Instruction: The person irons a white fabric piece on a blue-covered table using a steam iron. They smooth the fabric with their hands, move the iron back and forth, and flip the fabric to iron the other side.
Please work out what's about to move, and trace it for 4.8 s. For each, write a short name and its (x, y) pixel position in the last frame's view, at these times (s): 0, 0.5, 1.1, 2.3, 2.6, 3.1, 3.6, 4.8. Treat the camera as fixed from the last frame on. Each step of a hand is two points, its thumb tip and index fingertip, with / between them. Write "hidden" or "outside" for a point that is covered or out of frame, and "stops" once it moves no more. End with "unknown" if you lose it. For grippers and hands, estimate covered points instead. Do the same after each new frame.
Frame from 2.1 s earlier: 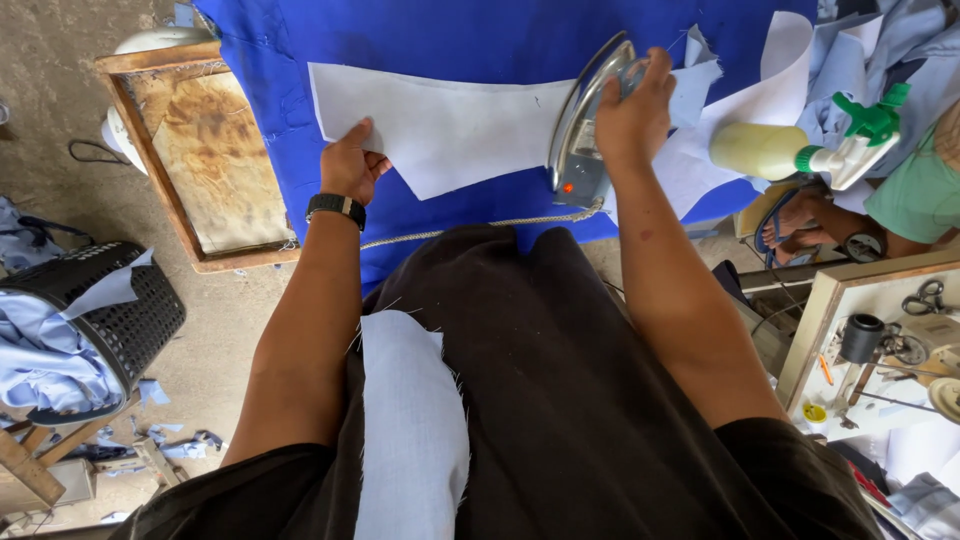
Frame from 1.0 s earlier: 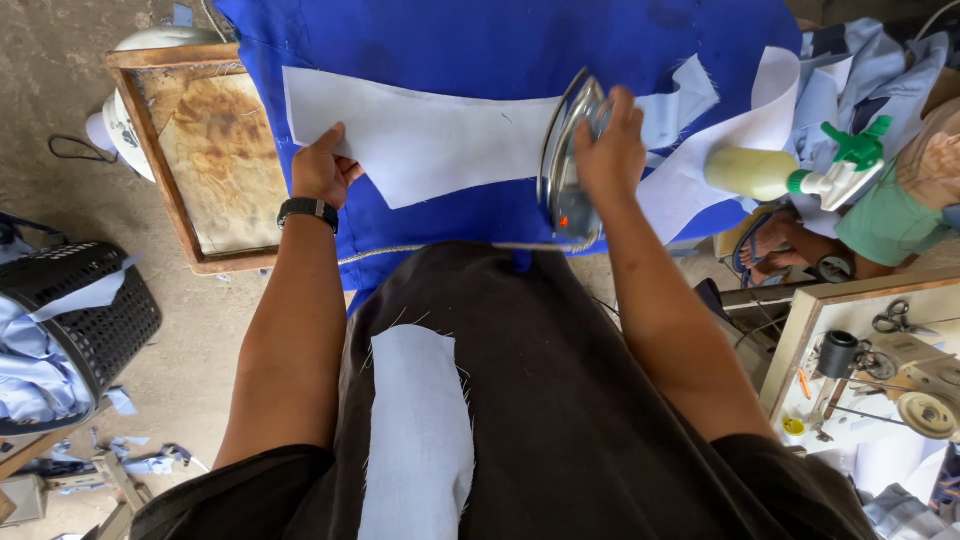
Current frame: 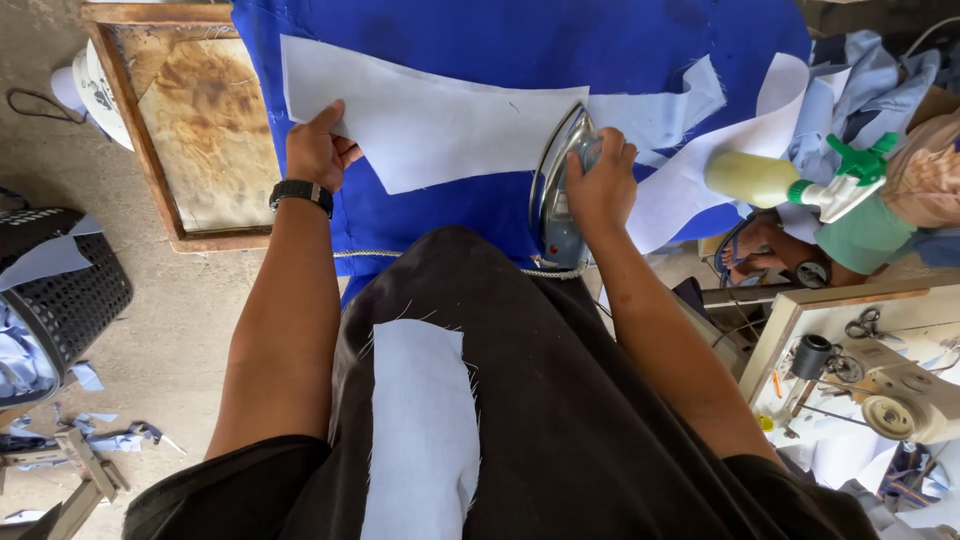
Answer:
steam iron: (561, 187) (585, 130) (541, 210) (559, 162) (505, 193) (527, 128) (500, 192) (477, 158)
white fabric piece with light blue backing strip: (438, 127) (427, 131) (433, 129) (416, 129) (412, 130) (403, 130) (399, 129) (372, 118)
left hand: (341, 101)/(341, 119) (341, 104)/(339, 124) (338, 110)/(342, 119) (332, 100)/(336, 108) (333, 98)/(330, 103) (327, 105)/(326, 109) (326, 103)/(326, 112) (304, 94)/(311, 96)
right hand: (575, 150)/(601, 133) (610, 78)/(638, 60) (555, 174)/(582, 159) (570, 120)/(595, 104) (509, 160)/(531, 139) (529, 80)/(550, 58) (499, 181)/(510, 153) (466, 162)/(479, 145)

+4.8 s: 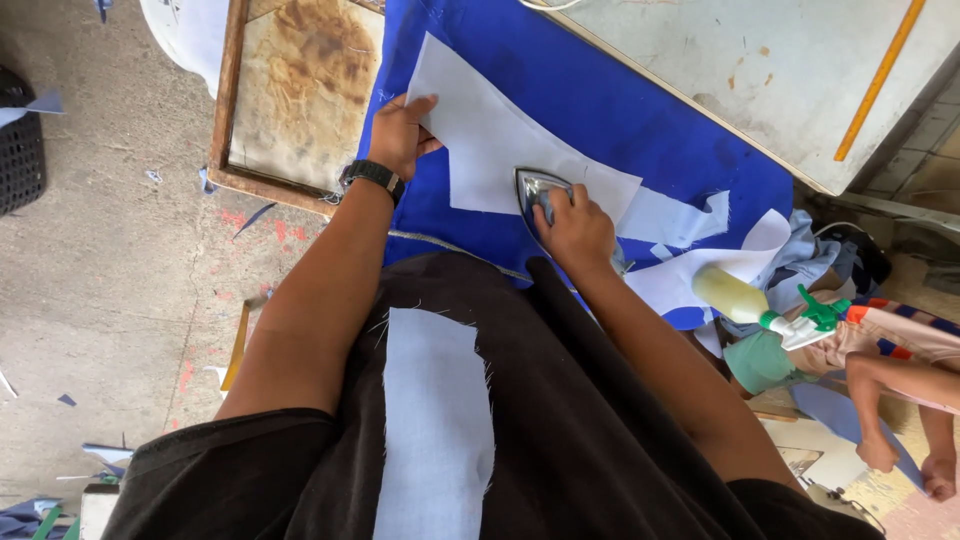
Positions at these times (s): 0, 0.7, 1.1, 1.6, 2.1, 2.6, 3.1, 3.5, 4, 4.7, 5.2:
steam iron: (549, 207) (544, 148) (528, 199) (494, 130) (454, 80) (486, 191) (462, 167) (419, 124) (423, 129) (477, 205) (445, 187)
white fabric piece with light blue backing strip: (507, 147) (484, 157) (489, 137) (451, 126) (431, 136) (452, 127) (450, 112) (464, 149) stops
left hand: (434, 96)/(434, 98) (426, 100)/(429, 104) (428, 96)/(429, 103) (417, 99)/(414, 110) (411, 107)/(407, 120) (400, 105)/(410, 117) (404, 104)/(411, 115) (413, 166)/(408, 170) (422, 214)/(417, 220) (399, 210)/(397, 232) (392, 208)/(391, 231)
right hand: (538, 207)/(555, 198) (542, 130)/(561, 120) (516, 191)/(535, 183) (487, 119)/(509, 111) (448, 58)/(468, 42) (484, 179)/(504, 172) (462, 156)/(482, 150) (412, 104)/(433, 91) (412, 97)/(426, 75) (470, 207)/(495, 205) (444, 192)/(470, 188)

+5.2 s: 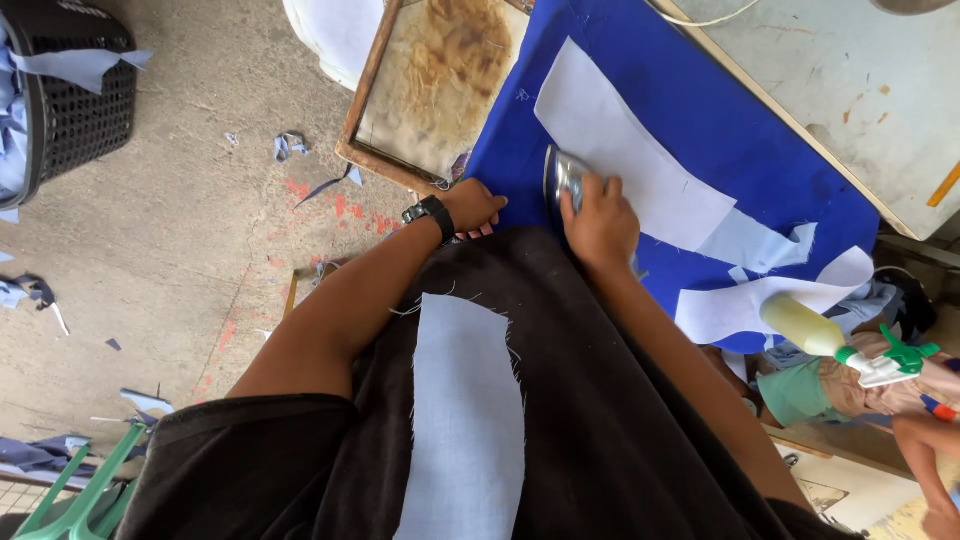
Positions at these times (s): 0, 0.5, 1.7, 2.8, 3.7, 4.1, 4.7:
steam iron: (566, 189) (569, 191) (577, 207) (558, 149) (552, 130) (557, 162) (583, 183)
left hand: (503, 203)/(497, 225) (503, 203)/(497, 225) (504, 201)/(498, 225) (509, 191)/(491, 223) (507, 194)/(495, 228) (507, 193)/(494, 227) (529, 151)/(521, 140)
right hand: (564, 193)/(591, 193) (567, 194)/(591, 198) (577, 214)/(605, 199) (557, 129)/(580, 108) (547, 89)/(571, 70) (554, 133)/(577, 116) (585, 172)/(611, 157)

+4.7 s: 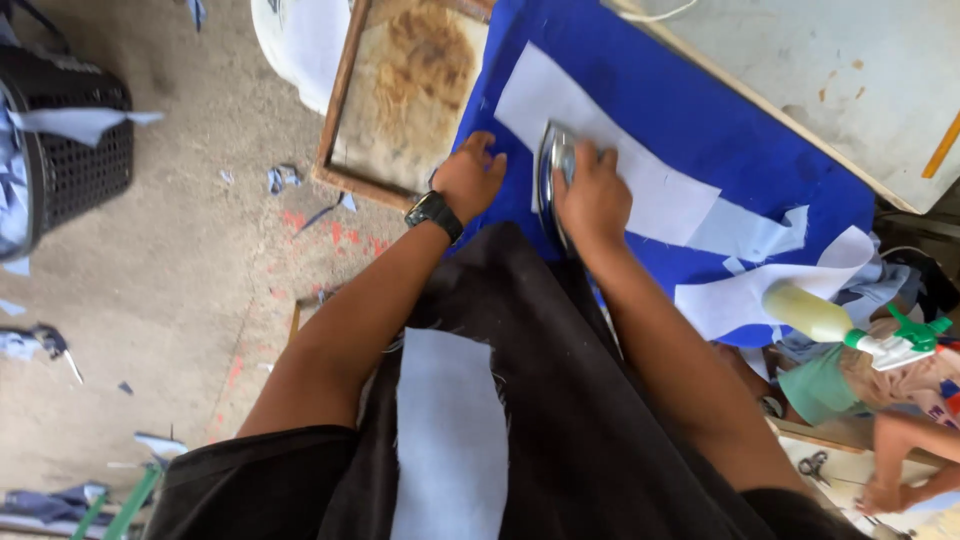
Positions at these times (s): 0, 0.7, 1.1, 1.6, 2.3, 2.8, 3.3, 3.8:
steam iron: (557, 183) (588, 162) (592, 177) (593, 201) (592, 137) (626, 193) (639, 192) (664, 219)
white fabric piece with light blue backing strip: (607, 150) (607, 150) (607, 150) (607, 150) (605, 169) (628, 177) (607, 177) (584, 174)
left hand: (501, 156)/(493, 147) (513, 97)/(504, 84) (507, 82)/(505, 74) (506, 74)/(515, 76) (541, 117)/(543, 117) (582, 125)/(540, 124) (560, 141)/(553, 137) (546, 165)/(530, 161)
right hand: (557, 172)/(581, 155) (586, 141)/(610, 132) (589, 165)/(612, 152) (589, 192)/(613, 185) (591, 122)/(619, 108) (625, 183)/(649, 180) (644, 174)/(671, 170) (673, 198)/(696, 197)

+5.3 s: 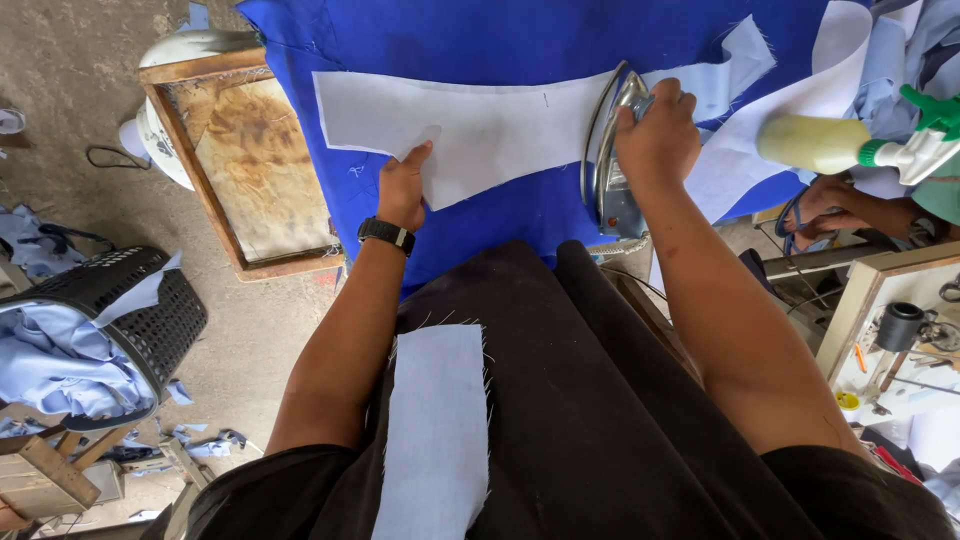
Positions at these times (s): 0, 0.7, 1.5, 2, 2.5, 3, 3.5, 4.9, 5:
steam iron: (615, 153) (616, 145) (468, 199) (292, 234) (286, 225) (262, 213) stops
white fabric piece with light blue backing strip: (483, 132) (484, 127) (258, 229) (187, 496) outside outside hidden hidden hidden
frayed light blue fabric strip: (435, 432) (435, 432) (435, 432) (435, 432) (435, 432) (435, 432) (435, 432) (559, 453) (549, 413)
left hand: (429, 142)/(421, 152) (428, 141)/(418, 151) (212, 263)/(215, 271) (189, 536)/(205, 530) outside outside (389, 414)/(353, 442) (562, 253)/(568, 260) (552, 232)/(554, 232)
right hand: (623, 108)/(655, 98) (632, 99)/(664, 90) (448, 167)/(475, 138) (214, 191)/(232, 167) (229, 192)/(235, 150) (313, 208)/(311, 172) (544, 258)/(542, 240) (619, 376)/(623, 287) (566, 366)/(558, 319)

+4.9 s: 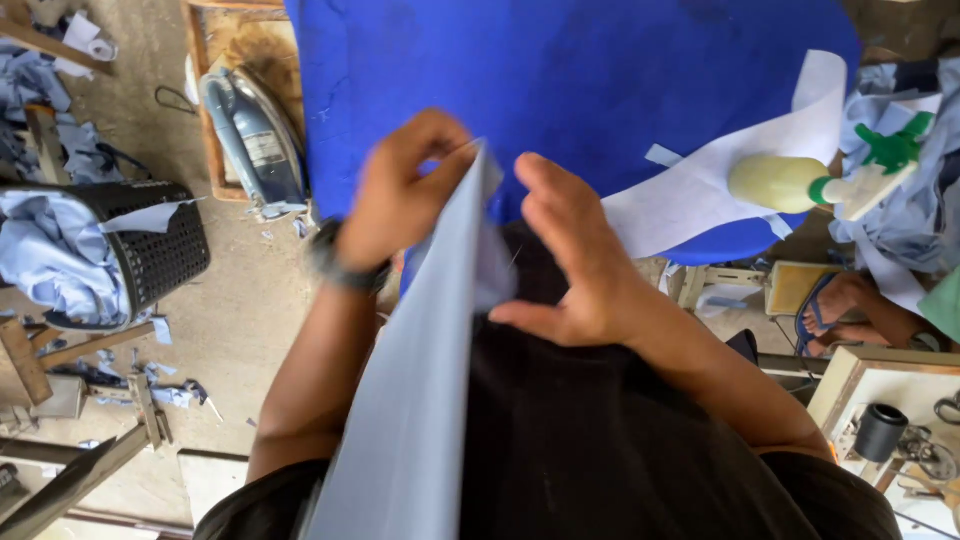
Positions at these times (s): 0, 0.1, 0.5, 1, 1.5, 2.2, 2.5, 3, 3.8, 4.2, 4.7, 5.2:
frayed light blue fabric strip: (413, 353) (422, 329) (436, 176) (414, 192) (483, 45) (531, 120) (533, 107) (601, 52) (586, 25) (559, 79) stops
spray bottle with green trigger: (802, 186) (802, 186) (802, 186) (802, 186) (802, 186) (802, 186) (802, 186) (802, 186) (802, 186) (802, 186) (802, 186) (899, 204)
curled white fabric piece: (723, 180) (723, 180) (723, 180) (723, 180) (723, 180) (723, 180) (723, 180) (723, 180) (723, 180) (723, 180) (723, 180) (870, 106)
left hand: (471, 165)/(473, 170) (481, 161)/(482, 162) (400, 162)/(420, 145) (398, 172)/(367, 163) (335, 1)/(319, 17) (401, 155)/(383, 126) (384, 156)/(377, 114) (356, 83)/(359, 71) (351, 83)/(350, 83) (376, 147)/(377, 137) (585, 186)/(584, 163) (671, 204)/(656, 204)
right hand: (499, 300)/(517, 204) (457, 288)/(457, 234) (468, 187)/(471, 185) (452, 215)/(466, 214) (696, 75)/(702, 70) (680, 119)/(681, 101) (702, 108)/(698, 87) outside outside (709, 112)/(707, 82) (751, 202)/(829, 226) (851, 199)/(911, 219)

